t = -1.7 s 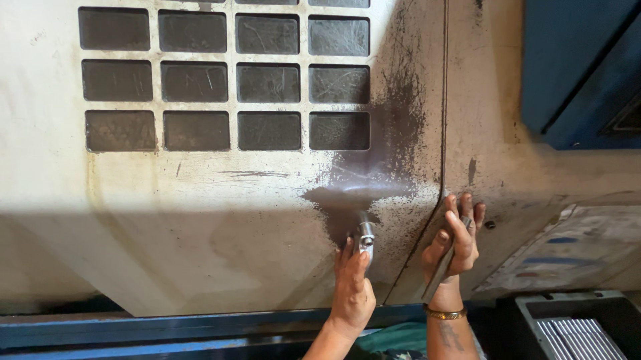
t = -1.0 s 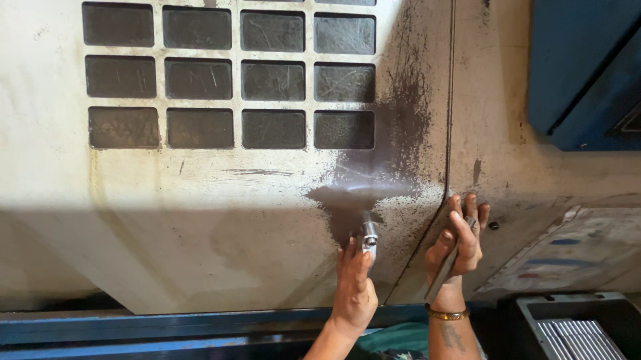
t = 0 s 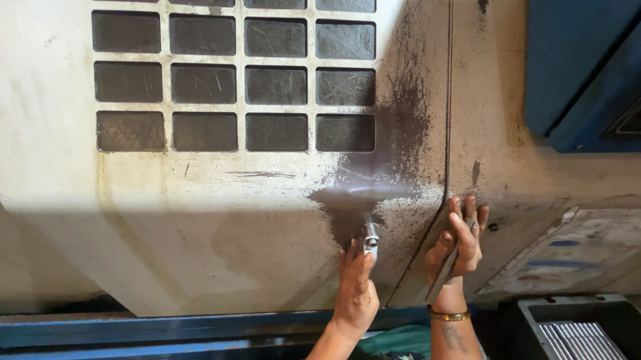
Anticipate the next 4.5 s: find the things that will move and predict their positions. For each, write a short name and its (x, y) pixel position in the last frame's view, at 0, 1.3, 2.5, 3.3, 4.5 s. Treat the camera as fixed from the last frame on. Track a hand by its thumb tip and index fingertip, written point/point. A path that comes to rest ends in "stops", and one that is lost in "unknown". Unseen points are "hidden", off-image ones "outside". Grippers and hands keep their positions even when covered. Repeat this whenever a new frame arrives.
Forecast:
sliding machine door with window grid: (242, 160) (242, 160) (242, 160) (223, 165) (183, 169)
left hand: (365, 275)/(370, 257) (363, 275)/(369, 256) (360, 275)/(367, 258) (350, 279)/(355, 262) (320, 278)/(322, 262)

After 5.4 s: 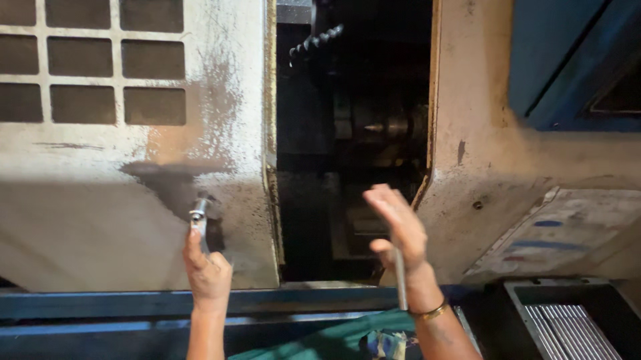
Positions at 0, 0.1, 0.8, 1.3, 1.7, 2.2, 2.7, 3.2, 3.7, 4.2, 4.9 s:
sliding machine door with window grid: (48, 133) (41, 133) outside outside outside outside outside outside stops
dull steel rod: (400, 272) (387, 260) (300, 143) (264, 145) (283, 140) (268, 116) (247, 120) (250, 117) stops
shiny machined steel rod: hidden hidden (247, 121) (254, 119) (294, 126) (259, 147) (249, 136) stops
left hand: (207, 253)/(193, 232) (202, 252)/(187, 230) (145, 203)/(133, 210) (147, 204)/(132, 211) (146, 203)/(131, 210) stops
right hand: (375, 242)/(377, 199) (357, 236)/(347, 200) (284, 144)/(279, 145) (266, 116)/(257, 113) (326, 117)/(304, 116) (274, 99)/(256, 116) (234, 135)/(262, 112) (233, 140)/(266, 111) stops

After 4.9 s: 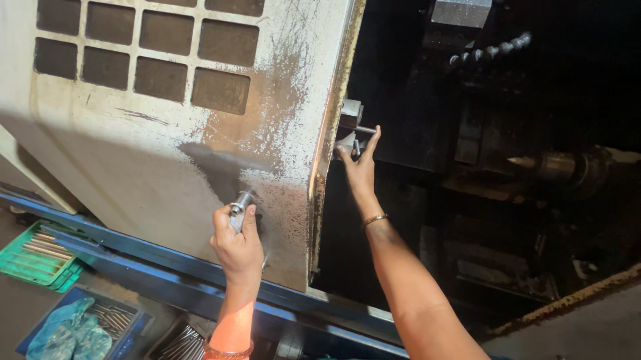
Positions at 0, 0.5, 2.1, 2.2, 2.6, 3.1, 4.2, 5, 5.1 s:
sliding machine door with window grid: (129, 101) (136, 96) (251, 126) (248, 130) (206, 122) (269, 145) (280, 143) stops
dull steel rod: (365, 130) (367, 129) (387, 138) (387, 138) hidden hidden hidden hidden hidden
shiny machined steel rod: (357, 148) (360, 150) hidden hidden (504, 359) outside hidden outside outside
left hand: (252, 206)/(239, 209) (254, 202)/(241, 203) (281, 211)/(271, 213) (287, 214)/(275, 215) (331, 231)/(318, 232) (394, 266)/(385, 259) (376, 324)/(362, 295) outside outside

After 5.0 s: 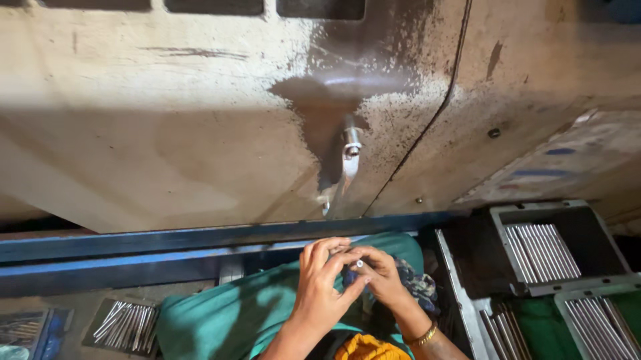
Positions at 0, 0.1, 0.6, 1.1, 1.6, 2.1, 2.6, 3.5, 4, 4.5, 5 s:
shiny machined steel rod: (360, 265) (362, 268) (368, 265) (448, 259) (556, 229) (534, 247) (545, 246) hidden hidden hidden hidden
dark floral cloth: (413, 290) (413, 290) (413, 290) (413, 290) (413, 290) (413, 290) (419, 287) (421, 265) (395, 267) (402, 274) (403, 276)
left hand: (365, 279)/(356, 255) (369, 282)/(358, 259) (375, 269)/(369, 261) (455, 268)/(460, 246) (512, 274)/(535, 250) (486, 291)/(499, 278) (424, 310)/(433, 293) (418, 276)/(423, 254) (406, 272)/(397, 240) (392, 278)/(393, 253) (398, 289)/(395, 246)
right hand: (355, 264)/(350, 255) (356, 265)/(351, 256) (368, 269)/(357, 264) (444, 261)/(441, 249) (551, 234)/(551, 227) (538, 248)/(532, 241) (556, 235)/(563, 225) (424, 238)/(405, 239) (415, 280)/(386, 289) (385, 297)/(383, 277) (446, 255)/(425, 233)

